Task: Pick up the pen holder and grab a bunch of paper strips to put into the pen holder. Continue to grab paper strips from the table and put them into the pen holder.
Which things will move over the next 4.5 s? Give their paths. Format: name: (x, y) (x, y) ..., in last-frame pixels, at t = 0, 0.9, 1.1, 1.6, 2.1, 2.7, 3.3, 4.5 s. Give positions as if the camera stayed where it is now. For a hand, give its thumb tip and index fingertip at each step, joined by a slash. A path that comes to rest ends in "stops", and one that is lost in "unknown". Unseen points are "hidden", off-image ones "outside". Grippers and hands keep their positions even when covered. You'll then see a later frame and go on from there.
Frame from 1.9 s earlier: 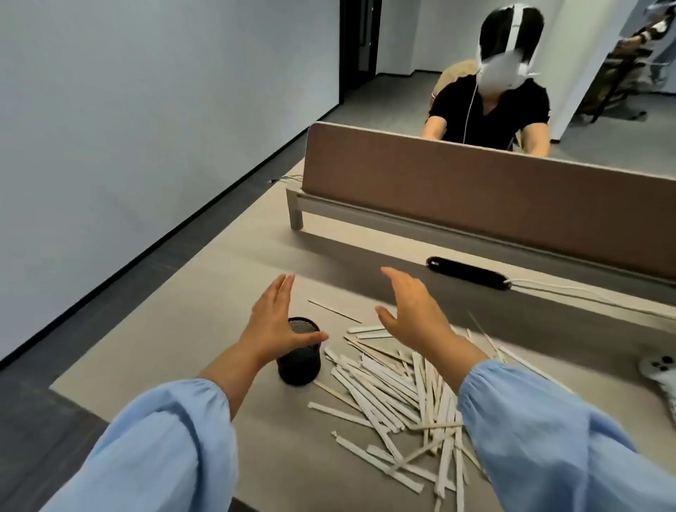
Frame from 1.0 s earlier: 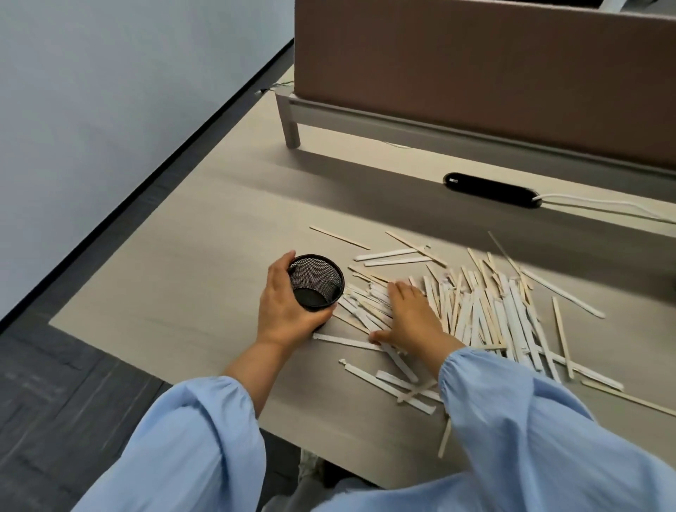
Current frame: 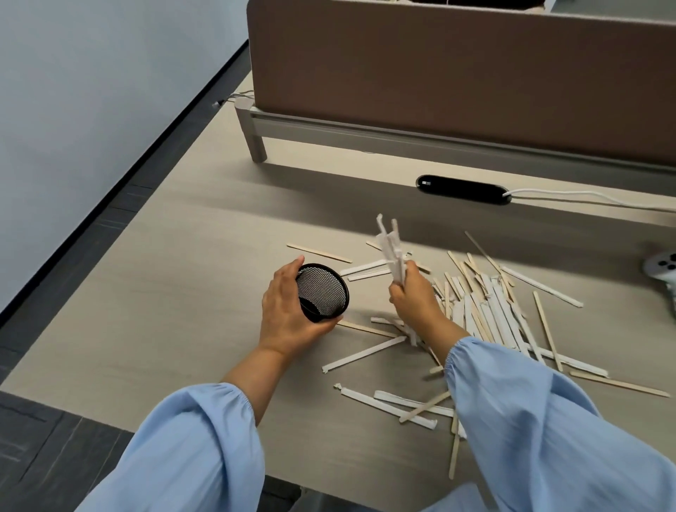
black mesh pen holder: (319, 293) (361, 269) (355, 272) (315, 279) (325, 314) (340, 347) (308, 364) (264, 293)
bunch of paper strips and sticks: (400, 274) (383, 266) (368, 273) (336, 275) (348, 308) (363, 341) (332, 355) (282, 285)
bunch of paper strips and sticks: hidden hidden hidden (362, 354) (392, 340) (407, 365) (382, 381) (350, 291)
left hand: (343, 313)/(302, 255) (380, 301)/(345, 235) (374, 298)/(346, 237) (339, 297)/(300, 249) (347, 326)/(306, 278) (361, 356)/(315, 305) (333, 369)/(282, 324) (290, 306)/(246, 266)
right hand: (394, 280)/(394, 273) (393, 226)/(402, 206) (381, 234)/(379, 220) (373, 349)/(360, 338) (395, 343)/(391, 339) (404, 374)/(407, 364) (372, 407)/(380, 390) (349, 291)/(335, 272)

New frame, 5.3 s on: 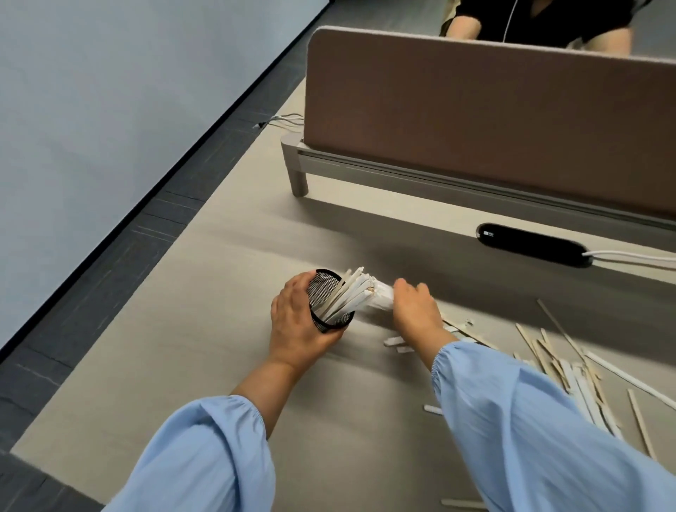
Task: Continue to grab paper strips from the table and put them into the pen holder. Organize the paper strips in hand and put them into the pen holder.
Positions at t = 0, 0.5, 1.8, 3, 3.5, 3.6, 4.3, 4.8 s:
black mesh pen holder: (328, 300) (374, 306) (419, 337) (491, 370) (497, 391) (492, 392) (470, 383) (419, 357)
bunch of paper strips and sticks: (344, 296) (394, 303) (436, 341) hidden hidden hidden hidden hidden
bunch of paper strips and sticks: (401, 302) (460, 315) (526, 276) hidden hidden hidden hidden hidden
thick bunch of paper strips and sticks: (525, 432) (525, 432) (525, 432) (525, 432) (531, 448) (528, 449) (555, 418) (575, 328)
left hand: (348, 319)/(313, 270) (394, 327)/(360, 272) (444, 362)/(401, 295) (519, 406)/(477, 323) (524, 427)/(482, 345) (516, 428)/(477, 346) (496, 418)/(459, 339) (448, 382)/(403, 315)
right hand: (412, 300)/(400, 292) (466, 317)/(451, 312) (520, 241)/(514, 257) (591, 352)/(574, 356) (493, 458)/(552, 411) (493, 461)/(544, 406) (533, 417)/(544, 407) (532, 323)/(539, 324)

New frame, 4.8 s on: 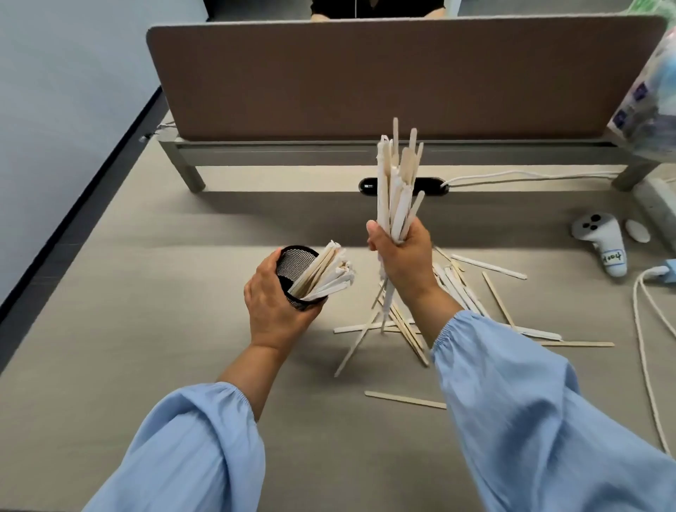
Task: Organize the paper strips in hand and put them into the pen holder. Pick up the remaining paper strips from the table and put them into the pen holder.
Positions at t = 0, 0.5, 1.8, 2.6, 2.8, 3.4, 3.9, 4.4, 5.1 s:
black mesh pen holder: (300, 278) (278, 277) (288, 254) (295, 245) (304, 247) (349, 247) (356, 246) (356, 251) (266, 278)
thick bunch of paper strips and sticks: (394, 216) (372, 235) (373, 259) (384, 249) (414, 218) (371, 226) (382, 241) (368, 254) hidden
left hand: (326, 290)/(279, 248) (303, 292)/(259, 250) (309, 268)/(269, 226) (315, 260)/(279, 215) (322, 264)/(292, 217) (372, 266)/(332, 213) (382, 263)/(338, 212) (377, 267)/(337, 219) (295, 287)/(241, 254)
right hand: (369, 224)/(376, 224) (342, 238)/(348, 245) (357, 252)/(353, 245) (370, 220)/(370, 226) (414, 176)/(408, 189) (354, 191)/(352, 207) (367, 227)/(370, 205) (382, 213)/(389, 199) (320, 314)/(324, 300)

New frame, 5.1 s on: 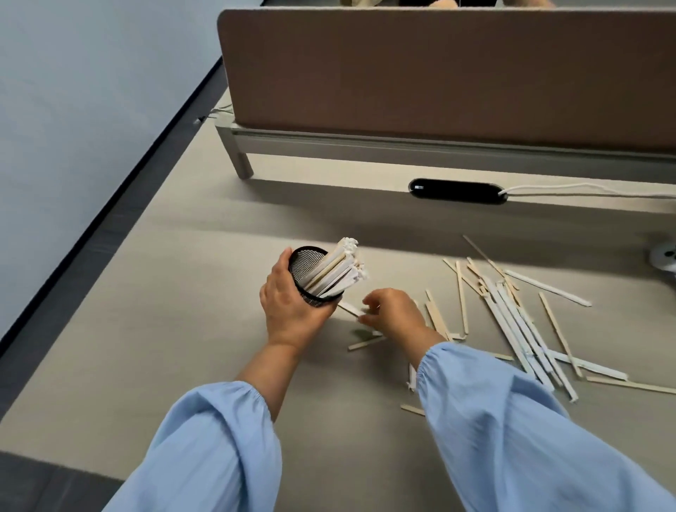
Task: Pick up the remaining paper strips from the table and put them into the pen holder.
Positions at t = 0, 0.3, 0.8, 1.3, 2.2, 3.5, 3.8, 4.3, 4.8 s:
black mesh pen holder: (314, 277) (310, 285) (329, 295) (319, 308) (368, 304) (377, 330) (378, 337) (374, 343) (350, 342)
bunch of paper strips and sticks: (364, 315) (380, 309) (402, 335) (410, 312) (458, 327) (445, 395) (465, 350) (450, 347) (423, 333)
left hand: (343, 290)/(290, 249) (339, 301)/(286, 255) (358, 312)/(303, 265) (351, 323)/(290, 278) (396, 325)/(344, 272) (413, 346)/(346, 298) (416, 351)/(346, 305) (411, 356)/(340, 313) (384, 354)/(317, 315)
right hand: (360, 318)/(364, 303) (379, 312)/(366, 304) (389, 342)/(384, 333) (399, 307)/(395, 305) (451, 322)/(449, 322) (446, 410)/(453, 407) (461, 360)/(458, 346) (457, 353)/(444, 340) (423, 334)/(414, 319)

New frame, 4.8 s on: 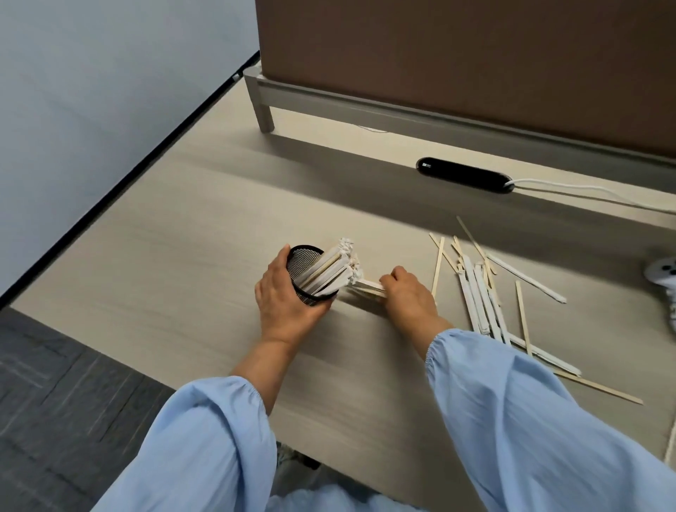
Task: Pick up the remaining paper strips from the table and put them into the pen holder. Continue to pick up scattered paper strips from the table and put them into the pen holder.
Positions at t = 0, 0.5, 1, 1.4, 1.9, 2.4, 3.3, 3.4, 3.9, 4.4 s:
black mesh pen holder: (311, 274) (316, 268) (340, 261) (354, 250) (363, 241) (371, 228) (403, 203) stops
bunch of paper strips and sticks: (391, 293) (394, 278) (405, 206) (369, 232) (370, 237) hidden hidden hidden hidden hidden
bunch of paper strips and sticks: (476, 296) (476, 296) (476, 296) hidden hidden hidden (459, 267) (457, 265) (455, 266) (489, 195)
left hand: (337, 290)/(287, 247) (342, 282)/(294, 240) (358, 280)/(321, 229) (373, 274)/(336, 218) (379, 269)/(346, 205) (388, 254)/(357, 197) (420, 226)/(390, 177) (419, 225)/(389, 175) (421, 220)/(386, 177) (417, 226)/(386, 178)
right hand: (390, 294)/(386, 280) (389, 277)/(391, 275) (392, 188)/(369, 210) (366, 186)/(367, 208) (385, 200)/(399, 184) (429, 258)/(447, 250) (451, 254)/(447, 256) (456, 252)/(452, 247) (451, 254)/(447, 251) (489, 197)/(480, 191)

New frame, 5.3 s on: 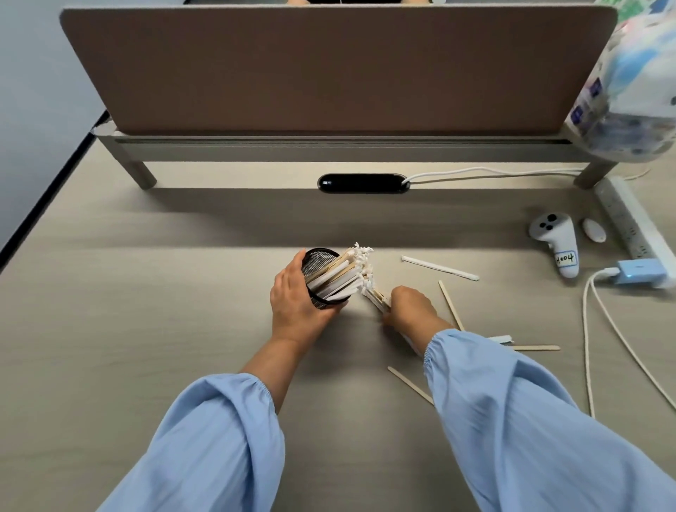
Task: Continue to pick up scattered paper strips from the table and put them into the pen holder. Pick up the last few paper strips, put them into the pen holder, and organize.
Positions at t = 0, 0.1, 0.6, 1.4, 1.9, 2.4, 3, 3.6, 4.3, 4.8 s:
black mesh pen holder: (324, 278) (323, 280) (327, 291) (333, 290) (351, 283) (350, 274) (352, 275) (380, 294) (402, 292) (407, 306)
bunch of paper strips and sticks: (397, 315) (402, 312) (413, 276) (427, 271) (384, 241) (366, 266) (367, 267) hidden hidden hidden
small bunch of paper strips and sticks: (428, 399) (428, 399) (428, 399) (428, 399) (428, 399) (428, 399) (428, 399) (428, 398) (479, 326) (471, 311)
left hand: (348, 298)/(303, 252) (346, 300)/(301, 252) (353, 309)/(302, 265) (357, 305)/(307, 265) (374, 302)/(333, 254) (375, 297)/(329, 244) (372, 299)/(334, 244) (402, 318)/(364, 264) (425, 315)/(382, 265) (432, 322)/(382, 280)
right hand: (391, 312)/(397, 305) (392, 311)/(394, 305) (392, 268)/(398, 268) (405, 239)/(416, 259) (371, 214)/(375, 236) (351, 247)/(363, 199) (404, 225)/(395, 216) (428, 397)/(434, 380) (477, 328)/(472, 316) (472, 314)/(459, 306)

